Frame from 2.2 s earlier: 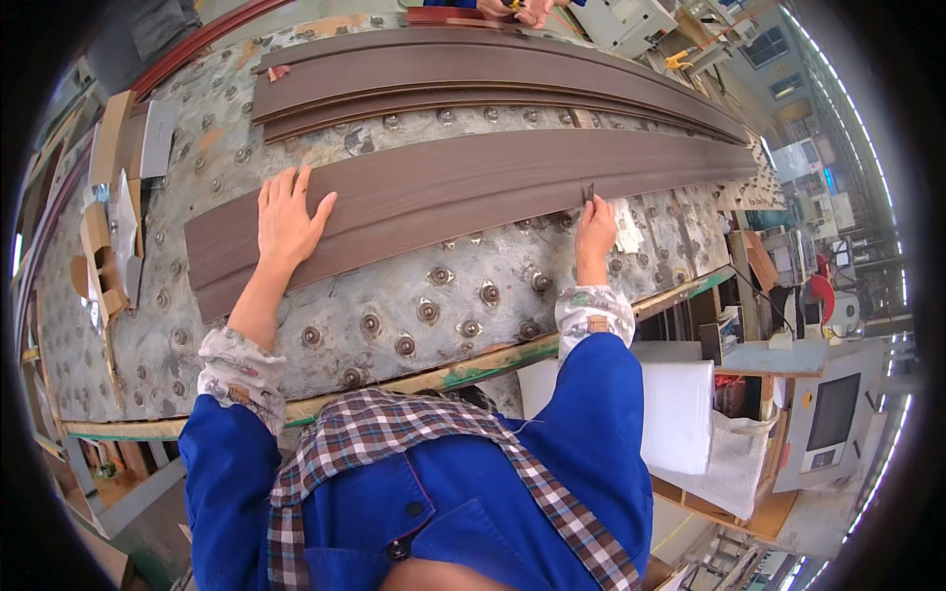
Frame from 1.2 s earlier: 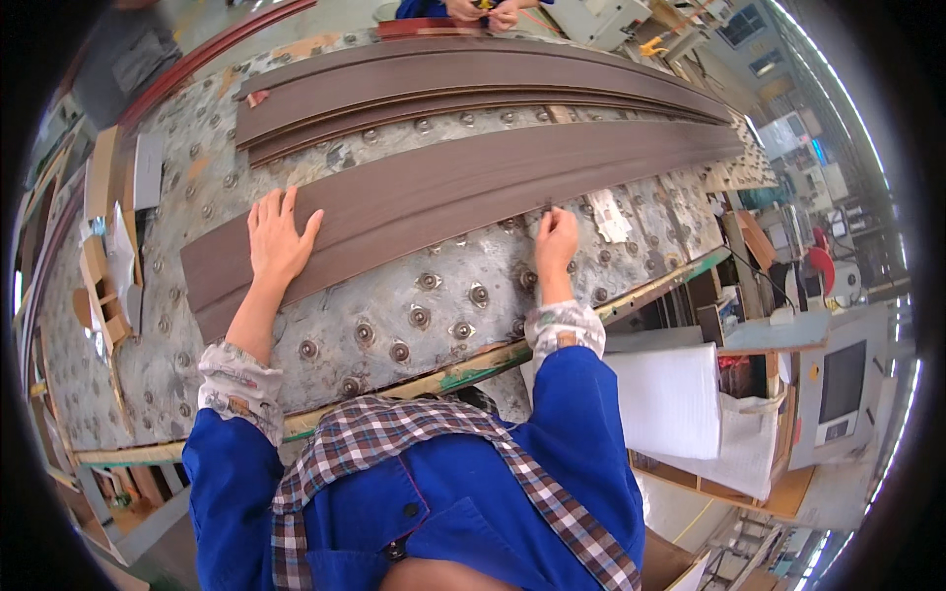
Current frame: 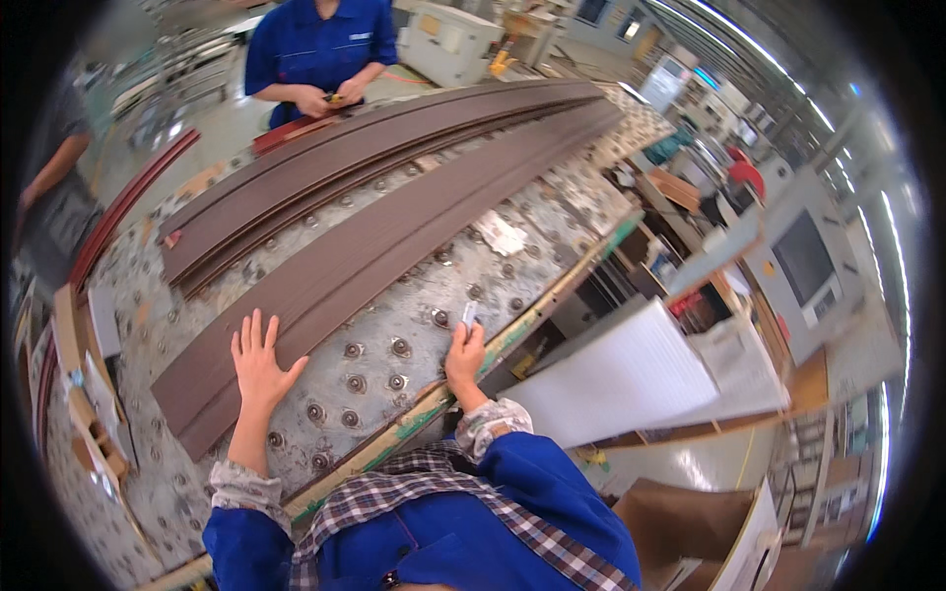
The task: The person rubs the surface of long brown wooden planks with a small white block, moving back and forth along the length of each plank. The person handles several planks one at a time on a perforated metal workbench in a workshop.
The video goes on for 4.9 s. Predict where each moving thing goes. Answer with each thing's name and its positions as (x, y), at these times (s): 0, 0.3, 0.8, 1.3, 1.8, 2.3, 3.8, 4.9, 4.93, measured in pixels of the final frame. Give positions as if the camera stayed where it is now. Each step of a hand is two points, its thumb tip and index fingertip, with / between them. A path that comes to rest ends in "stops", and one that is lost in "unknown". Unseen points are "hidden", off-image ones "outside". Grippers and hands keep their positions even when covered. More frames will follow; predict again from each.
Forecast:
long brown wooden plank: (362, 254) (373, 245) (381, 244) (373, 255) (396, 272) (452, 252) (373, 307) (380, 301) (381, 301)
small white sanding block: (470, 313) (475, 301) (424, 147) (422, 162) (430, 183) (432, 192) (409, 316) (518, 238) (516, 238)
left hand: (302, 361)/(273, 317) (289, 349)/(253, 314) (377, 304)/(328, 266) (382, 309)/(336, 273) (363, 370)/(317, 332) (328, 393)/(277, 350) (281, 322)/(264, 328) stops
right hand: (460, 325)/(464, 327) (468, 308)/(468, 314) (434, 158)/(433, 155) (428, 164)/(427, 164) (423, 195)/(424, 199) (444, 200)/(444, 193) (424, 326)/(415, 308) (520, 253)/(519, 240) (519, 251)/(518, 237)

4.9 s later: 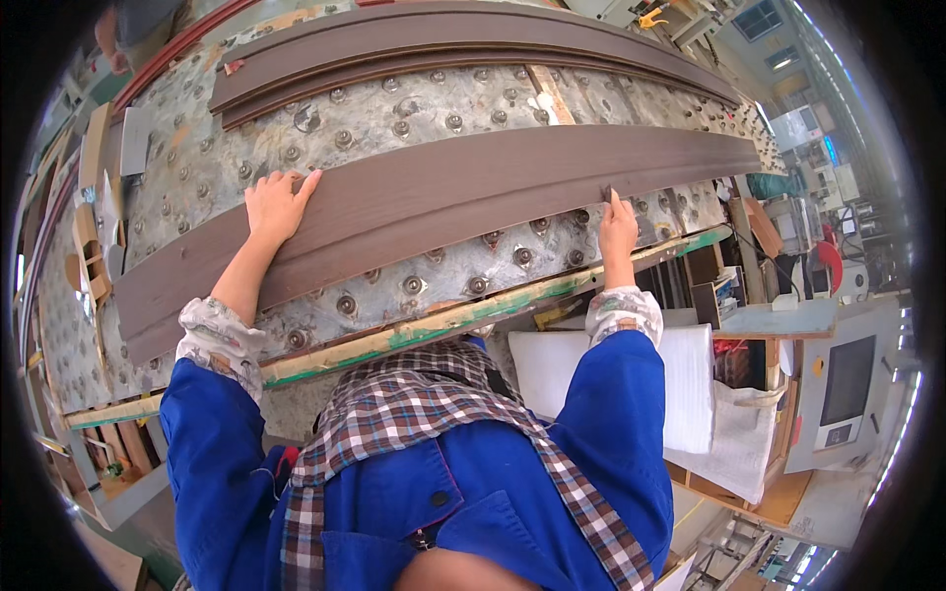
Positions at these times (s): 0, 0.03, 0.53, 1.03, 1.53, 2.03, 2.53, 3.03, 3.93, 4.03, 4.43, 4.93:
long brown wooden plank: (436, 192) (437, 192) (431, 194) (420, 200) (457, 185) (468, 181) (499, 178) (504, 180) (503, 180) (504, 179) (508, 185) (454, 211)
small white sanding block: (609, 194) (607, 193) (330, 277) (402, 249) (514, 210) (674, 186) (546, 209) (660, 186) (591, 196) (514, 222) (559, 215) (615, 183)
left hand: (320, 177)/(298, 179) (320, 178)/(298, 180) (318, 174)/(296, 176) (321, 177)/(299, 178) (303, 180)/(287, 183) (302, 178)/(287, 170) (468, 144)/(434, 138) (472, 140)/(438, 137) (471, 141)/(439, 140) (472, 140)/(439, 138) (469, 152)/(430, 157) (398, 183)/(366, 185)
right hand: (604, 209)/(610, 196) (605, 207)/(610, 193) (348, 300)/(335, 269) (406, 272)/(403, 245) (515, 223)/(517, 206) (673, 193)/(676, 184) (549, 221)/(551, 202) (662, 193)/(664, 187) (592, 206)/(594, 193) (521, 236)/(518, 217) (559, 227)/(564, 208) (615, 194)/(618, 185)

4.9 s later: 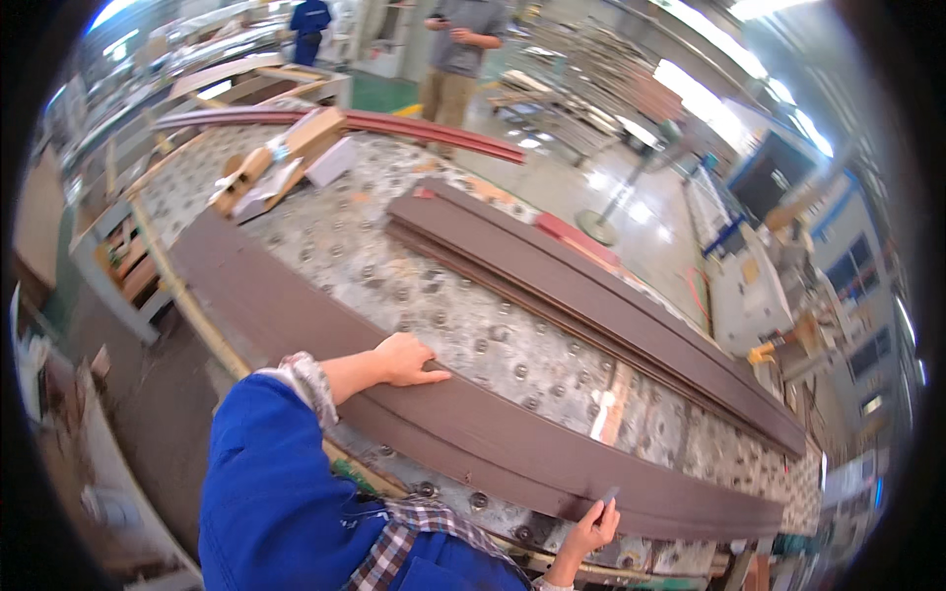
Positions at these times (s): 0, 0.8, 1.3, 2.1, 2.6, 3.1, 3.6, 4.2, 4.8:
long brown wooden plank: (466, 431) (499, 447) (513, 451) (515, 453) (519, 450) (520, 454) (516, 451) (453, 427) (451, 431)
small white sanding block: (609, 496) (608, 513) (612, 526) (648, 532) (477, 477) (472, 479) (486, 480) (612, 496) (620, 435)
left hand: (445, 379)/(427, 361) (407, 346)/(412, 321) (498, 400)/(483, 378) (501, 396)/(479, 377) (500, 392)/(478, 377) (503, 395)/(479, 382) (505, 397)/(479, 384) (520, 514)/(543, 505) (470, 504)/(477, 498)
right hand: (601, 506)/(610, 499) (598, 521)/(610, 514) (607, 531)/(617, 526) (643, 539)/(651, 534) (471, 496)/(485, 478) (467, 493)/(479, 479) (475, 492)/(492, 479) (613, 496)/(622, 490) (613, 441)/(622, 433)

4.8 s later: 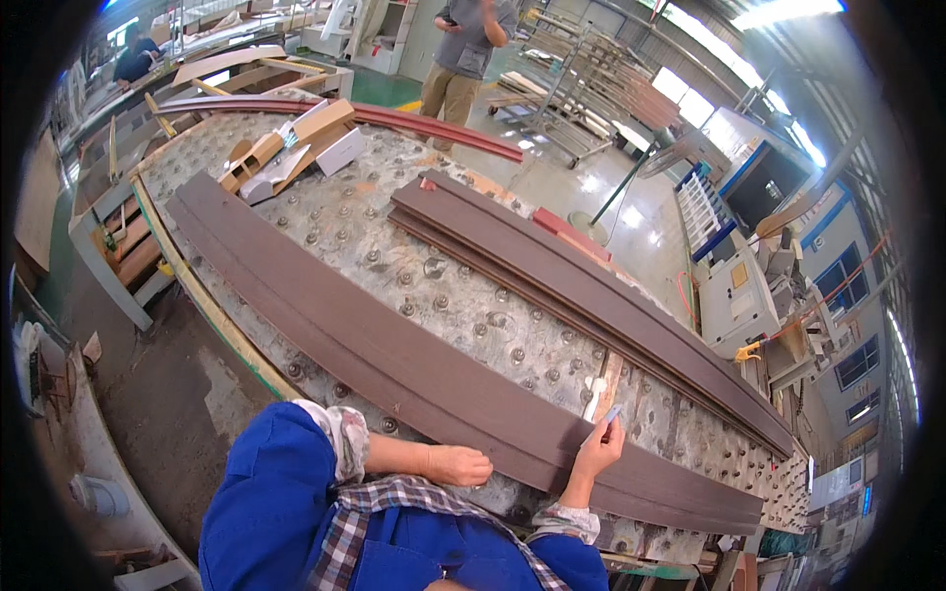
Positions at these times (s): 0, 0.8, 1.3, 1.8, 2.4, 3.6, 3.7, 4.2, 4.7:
long brown wooden plank: (451, 399) (451, 399) (451, 399) (451, 399) (451, 399) (451, 389) (445, 382) (417, 372) (400, 358)
small white sanding block: (612, 415) (605, 428) (605, 431) (606, 429) (605, 437) (596, 389) (583, 392) (572, 390) (522, 359)
left hand: (469, 482)/(475, 475) (503, 490)/(507, 484) (439, 468)/(452, 461) (363, 421)/(379, 416) (385, 448)/(401, 440) (452, 458)/(469, 409) (452, 455)/(469, 406) (435, 444)/(460, 402) (384, 413)/(396, 359)
right hand: (606, 421)/(614, 413) (609, 425)/(616, 419) (608, 428)/(615, 422) (609, 427)/(616, 421) (617, 427)/(622, 425) (595, 398)/(592, 399) (582, 399)/(583, 400) (574, 396)/(575, 397) (523, 364)/(528, 369)

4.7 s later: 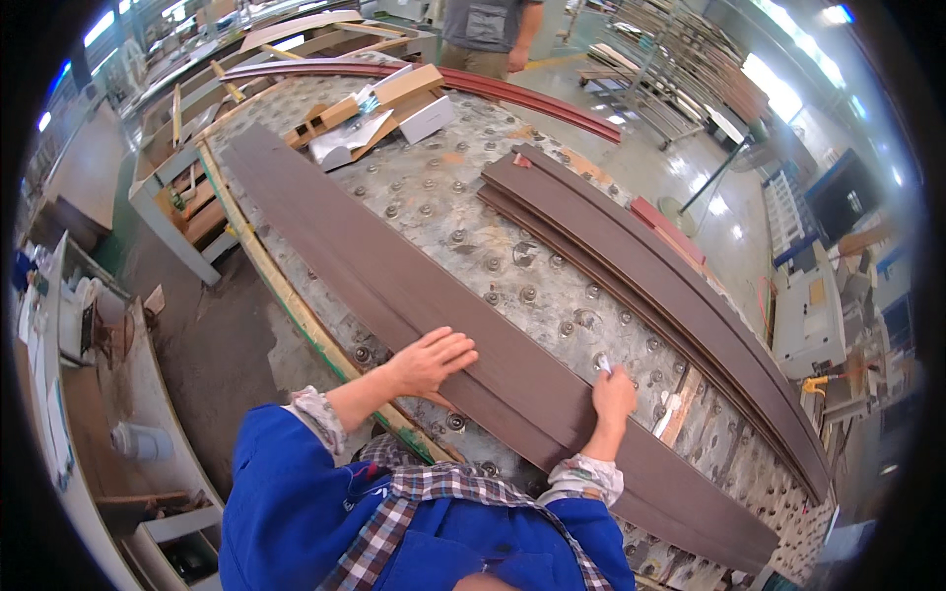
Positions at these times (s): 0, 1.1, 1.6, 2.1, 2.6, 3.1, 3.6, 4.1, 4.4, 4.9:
long brown wooden plank: (480, 362) (577, 428) (573, 422) (569, 423) (574, 425) (573, 426) (564, 419) (596, 442) (617, 455) (614, 455)
small white sanding block: (605, 365) (639, 514) (573, 464) (664, 522) (581, 478) (499, 433) (654, 524) (713, 554) (631, 506) (711, 557)
left hand: (452, 407)/(474, 353) (539, 348)/(526, 326) (538, 340)/(523, 322) (536, 338)/(520, 322) (538, 338)/(521, 324) (540, 340)/(523, 323) (527, 324)/(513, 312) (597, 387)/(605, 355) (646, 430)/(637, 398) (643, 428)/(629, 401)
right hand: (605, 371)/(609, 375) (632, 520)/(641, 517) (568, 472)/(577, 464) (659, 526)/(663, 526) (576, 489)/(585, 481) (490, 450)/(507, 435) (649, 532)/(657, 526) (709, 557)/(715, 554) (620, 515)/(636, 506) (707, 561)/(713, 558)

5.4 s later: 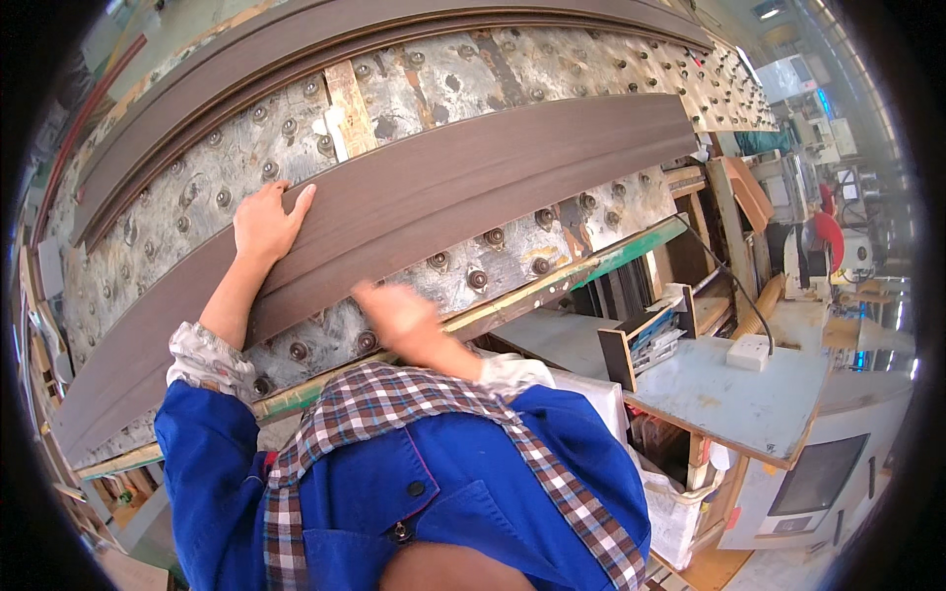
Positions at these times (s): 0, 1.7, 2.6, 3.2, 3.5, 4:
long brown wooden plank: (303, 254) (305, 229) (301, 235) (292, 242) (293, 236) (294, 234)
small white sanding block: (359, 290) (543, 173) (640, 142) (586, 157) (656, 135) (672, 147)
left hand: (308, 191)/(282, 186) (351, 167)/(329, 153) (336, 171)/(317, 164) (328, 173)/(310, 164) stops
right hand: (380, 307)/(365, 288) (550, 184)/(543, 169) (635, 151)/(637, 142) (592, 168)/(590, 156) (656, 146)/(659, 137) (664, 152)/(666, 146)

